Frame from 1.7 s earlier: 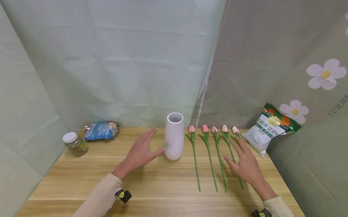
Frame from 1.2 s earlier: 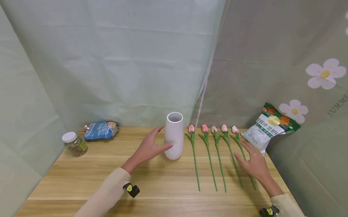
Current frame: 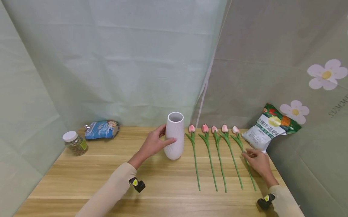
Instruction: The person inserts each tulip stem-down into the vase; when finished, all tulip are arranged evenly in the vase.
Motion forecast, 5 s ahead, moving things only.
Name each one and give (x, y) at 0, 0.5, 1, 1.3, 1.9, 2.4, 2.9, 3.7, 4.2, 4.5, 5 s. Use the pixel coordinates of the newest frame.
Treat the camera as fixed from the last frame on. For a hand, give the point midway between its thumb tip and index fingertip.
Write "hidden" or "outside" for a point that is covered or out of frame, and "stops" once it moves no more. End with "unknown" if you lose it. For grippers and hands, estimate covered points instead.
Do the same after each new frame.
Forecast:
pale pink tulip with green stem: (243, 149) (243, 149) (242, 149) (243, 149) (246, 146) (249, 139) (251, 130) (254, 117) (254, 111) (251, 106) (246, 101)
right hand: (239, 152) (238, 153) (239, 154) (240, 154) (242, 149) (244, 141) (247, 133) (248, 120) (245, 114) (241, 110) (234, 107)

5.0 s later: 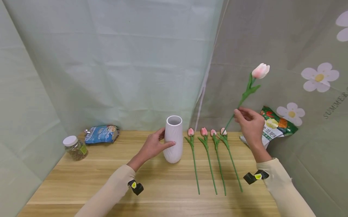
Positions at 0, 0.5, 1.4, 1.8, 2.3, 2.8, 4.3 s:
pale pink tulip with green stem: (241, 102) (239, 97) (237, 88) (232, 87) (220, 91) (210, 97) (186, 112)
right hand: (231, 110) (226, 104) (220, 94) (216, 92) (205, 96) (195, 104) (178, 118)

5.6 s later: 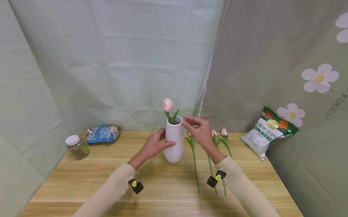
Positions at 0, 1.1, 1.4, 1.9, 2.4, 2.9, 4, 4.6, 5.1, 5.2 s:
right hand: (177, 121) (206, 134) (214, 138) (221, 146) (226, 150) (227, 153) (225, 153) (226, 154) stops

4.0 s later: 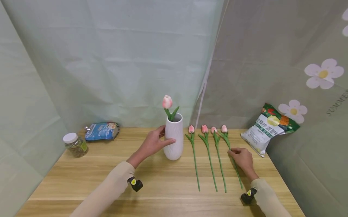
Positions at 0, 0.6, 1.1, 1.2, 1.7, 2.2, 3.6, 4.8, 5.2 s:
pink tulip with green stem: (230, 149) (231, 149) (232, 149) (232, 149) (237, 145) (239, 139) (242, 122) (239, 110) (240, 105)
right hand: (225, 151) (226, 151) (228, 151) (228, 151) (231, 145) (234, 139) (237, 122) (232, 112) (230, 108)

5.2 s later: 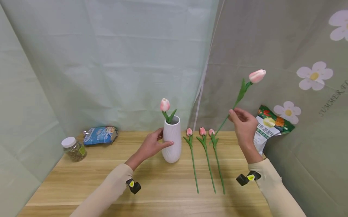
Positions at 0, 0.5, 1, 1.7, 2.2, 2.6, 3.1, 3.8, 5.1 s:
pink tulip with green stem: (235, 106) (236, 97) (237, 89) (230, 85) (221, 89) (213, 94) (206, 100) (195, 106) (180, 114)
right hand: (226, 110) (224, 102) (224, 94) (216, 88) (207, 93) (199, 99) (193, 105) (182, 112) (173, 120)

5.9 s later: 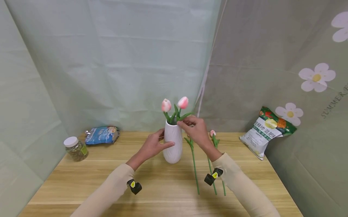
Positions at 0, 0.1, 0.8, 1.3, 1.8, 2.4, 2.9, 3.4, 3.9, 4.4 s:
right hand: (173, 124) (173, 124) (171, 126) (181, 125) (195, 132) (207, 142) (212, 148) (213, 152) (212, 154) (211, 155)

